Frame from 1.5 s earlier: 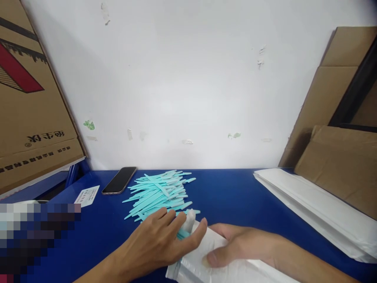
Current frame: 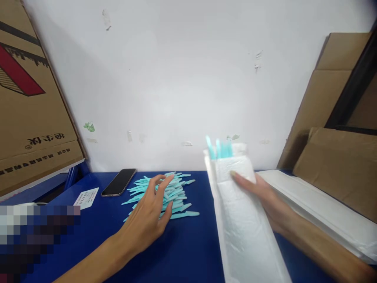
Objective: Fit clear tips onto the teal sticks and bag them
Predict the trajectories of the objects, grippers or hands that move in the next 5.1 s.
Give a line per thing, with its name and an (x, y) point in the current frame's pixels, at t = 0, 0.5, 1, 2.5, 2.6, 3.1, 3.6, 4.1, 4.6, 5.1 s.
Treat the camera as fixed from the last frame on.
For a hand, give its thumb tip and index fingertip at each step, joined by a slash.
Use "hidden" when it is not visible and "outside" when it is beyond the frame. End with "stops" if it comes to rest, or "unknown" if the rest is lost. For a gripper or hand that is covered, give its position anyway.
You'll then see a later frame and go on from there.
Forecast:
white bubble mailer: (244, 224) (232, 199) (203, 238) (198, 255) (198, 255) (252, 244) (243, 209) (243, 214) stops
left hand: (170, 201)/(174, 176) (179, 215)/(187, 191) (195, 226)/(200, 214) (189, 209)/(191, 212) (187, 211)/(190, 213) (183, 207)/(188, 206) (179, 208)/(182, 211) (166, 207)/(174, 205) (144, 195)/(157, 173) (154, 194)/(157, 179)

